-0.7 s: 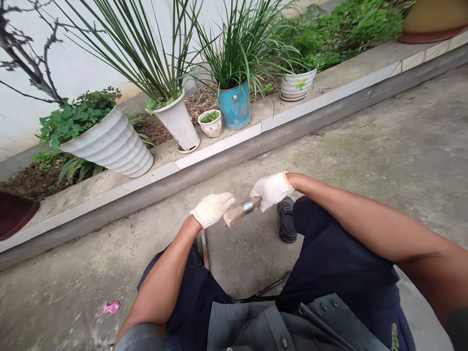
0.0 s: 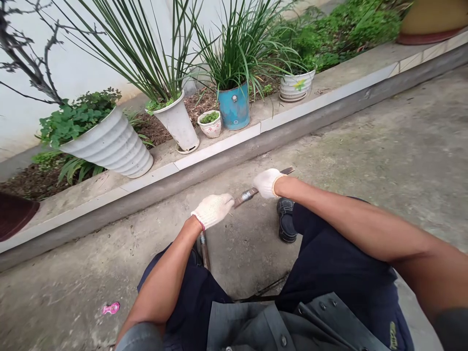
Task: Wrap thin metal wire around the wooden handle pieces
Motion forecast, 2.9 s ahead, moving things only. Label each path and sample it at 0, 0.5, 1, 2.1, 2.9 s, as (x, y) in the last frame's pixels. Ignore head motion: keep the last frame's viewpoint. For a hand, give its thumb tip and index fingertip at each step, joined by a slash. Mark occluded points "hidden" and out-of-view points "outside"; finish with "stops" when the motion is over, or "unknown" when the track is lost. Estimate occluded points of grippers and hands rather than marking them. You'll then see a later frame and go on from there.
wire-bound wooden handle pieces: (255, 191) (244, 178) (257, 195) (256, 205) (253, 179)
thin metal wire: (235, 187) (232, 186) hidden (241, 206) (238, 191)
right hand: (266, 194)/(262, 192) (246, 189)/(249, 188) (268, 199)/(264, 195) (269, 205)/(266, 205) (263, 184)/(260, 182)

